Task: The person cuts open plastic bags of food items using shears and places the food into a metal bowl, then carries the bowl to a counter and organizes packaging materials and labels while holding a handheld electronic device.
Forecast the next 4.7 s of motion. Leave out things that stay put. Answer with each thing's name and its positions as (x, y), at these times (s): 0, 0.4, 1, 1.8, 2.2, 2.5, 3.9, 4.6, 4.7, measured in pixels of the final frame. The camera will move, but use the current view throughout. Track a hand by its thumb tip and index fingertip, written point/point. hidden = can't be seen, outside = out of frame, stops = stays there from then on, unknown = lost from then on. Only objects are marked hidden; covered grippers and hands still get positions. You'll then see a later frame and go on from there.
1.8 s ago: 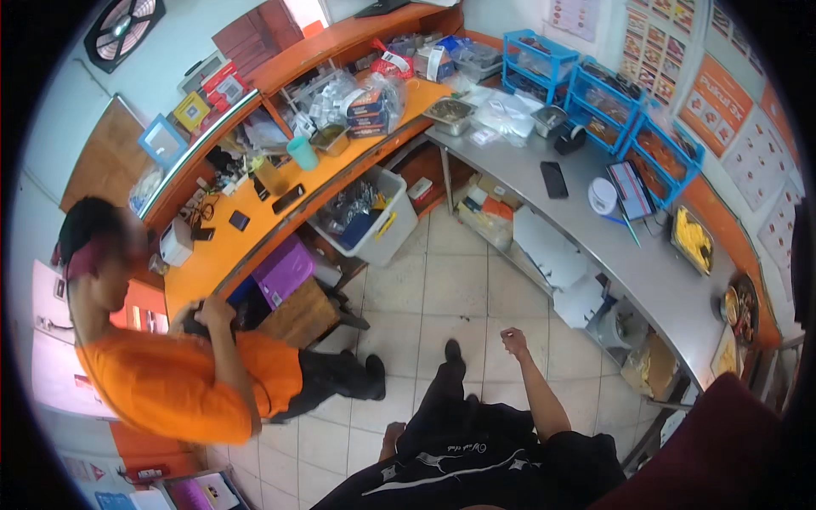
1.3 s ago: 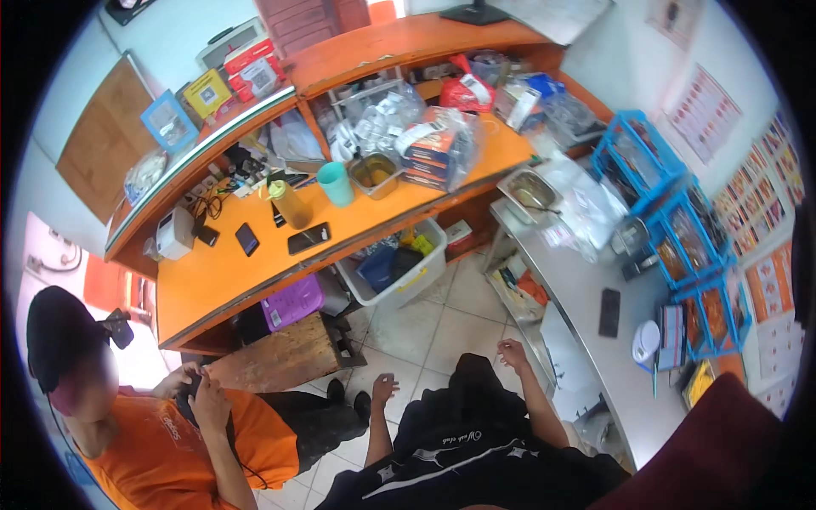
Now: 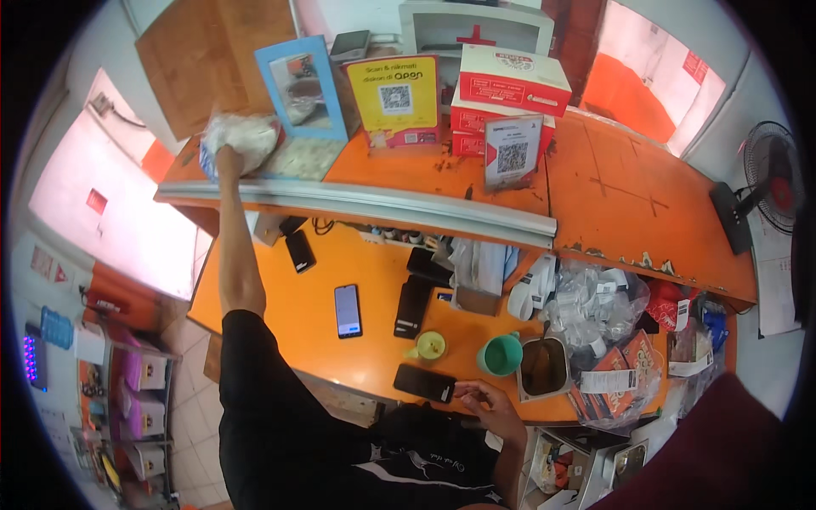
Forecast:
crumpled white tissue: hidden hidden hidden (387, 274) (549, 415) (612, 432) (658, 414) (627, 364) (617, 358)
gray and black power bank: hidden hidden hidden hidden hidden hidden (682, 319) (636, 301) (619, 293)
left hand: (236, 148)/(234, 146) (259, 149)/(246, 137) (253, 145)/(254, 145) (370, 273)/(382, 255) (535, 397)/(553, 372) (588, 442)/(600, 415) (646, 409)/(644, 418) (623, 364)/(617, 356) (616, 356)/(607, 350)
right hand: (463, 401)/(460, 386) (471, 374)/(473, 360) (485, 378)/(484, 364) (481, 348)/(489, 319) (550, 402)/(559, 396) (617, 424)/(613, 417) (663, 414)/(664, 405) (624, 302)/(634, 289) (605, 301)/(613, 281)

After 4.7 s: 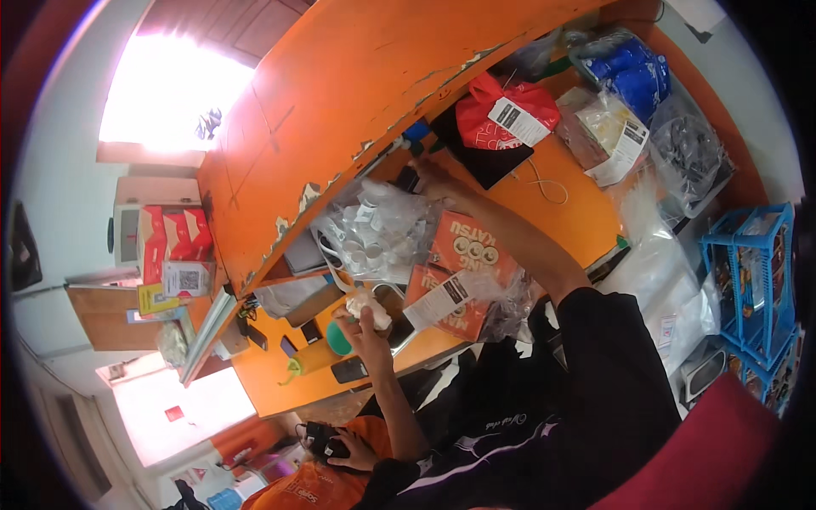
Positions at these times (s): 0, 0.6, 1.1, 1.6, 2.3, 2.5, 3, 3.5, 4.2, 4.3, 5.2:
crumpled white tissue: (367, 310) (339, 265) (366, 240) stops
gray and black power bank: (408, 178) (423, 153) (462, 202) (518, 366) (525, 408) (541, 417) (538, 434) (534, 428) (488, 413) (482, 416) (450, 417)
left hand: (368, 306)/(357, 306) (347, 266)/(339, 267) (365, 248)/(348, 244) (437, 333)/(479, 301) (486, 388)/(482, 355) (495, 404)/(503, 384) (499, 409)/(495, 383) (504, 411)/(499, 369) (476, 415)/(470, 380) (473, 416)/(466, 382) (443, 412)/(451, 373)
right hand: (420, 187)/(414, 159) (415, 167)/(427, 143) (472, 188)/(481, 159) (493, 369)/(524, 309) (516, 405)/(520, 346) (550, 366)/(522, 339) (571, 382)/(515, 365) (551, 393)/(533, 355) (515, 173)/(516, 165) (511, 174)/(513, 166) (513, 168)/(518, 158)

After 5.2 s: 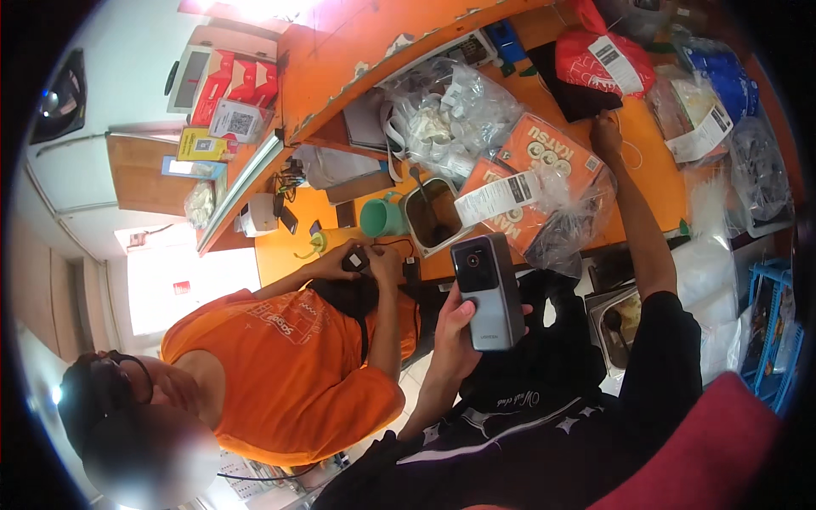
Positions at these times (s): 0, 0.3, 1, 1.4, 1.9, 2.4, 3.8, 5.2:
gray and black power bank: (488, 292) (479, 292) (486, 291) (483, 278) (508, 215) (551, 203) (573, 166) (643, 167)
white charging cable: (629, 147) (627, 147) (624, 149) (610, 124) (639, 141) (677, 145) (673, 139) (650, 133)
left hand: (471, 304)/(490, 270) (463, 303)/(482, 271) (470, 301)/(486, 269) (465, 287)/(487, 262) (492, 218)/(525, 205) (565, 239)/(548, 178) (566, 190)/(573, 139) (626, 249)/(631, 226)
right hand: (595, 121)/(602, 114) (594, 117)/(602, 115) (595, 118)/(599, 112) (595, 120)/(603, 115) (628, 166)/(622, 157) (633, 187)/(632, 166) (622, 178)/(623, 171) (627, 172)/(647, 153)

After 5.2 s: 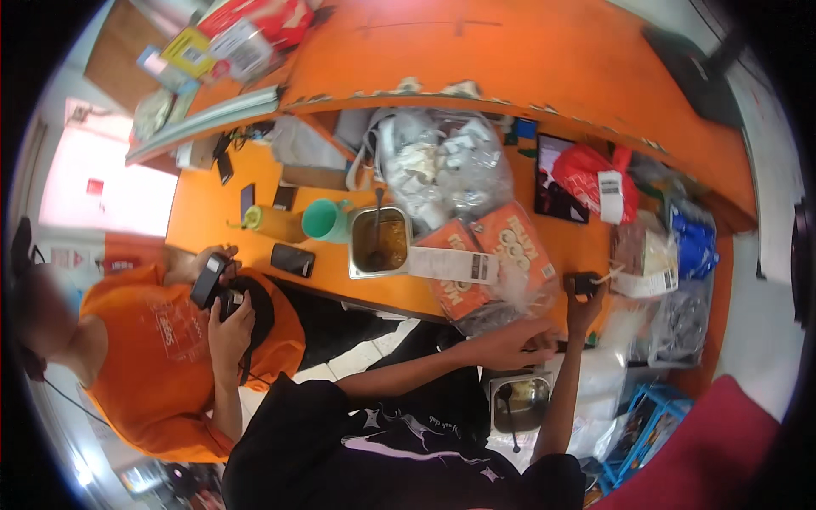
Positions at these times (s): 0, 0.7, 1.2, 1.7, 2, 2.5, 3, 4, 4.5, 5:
gray and black power bank: (583, 283) hidden hidden hidden hidden hidden hidden (540, 286) stops
long white receipt strip: (377, 143) (377, 143) (416, 155) (408, 139) (417, 151) (385, 161) (420, 175) (424, 168) (413, 175) (412, 156)
left hand: (550, 355)/(559, 338) (357, 296)/(370, 301) (350, 285)/(359, 300) stops
right hand: (568, 281)/(592, 273) (404, 147)/(404, 141) (413, 138)/(430, 127) (407, 105)/(409, 94) (457, 149)/(455, 135) (374, 151)/(360, 138) (411, 171)/(409, 168) (413, 108)/(418, 94) (425, 142)/(431, 131) (449, 162)/(451, 144)

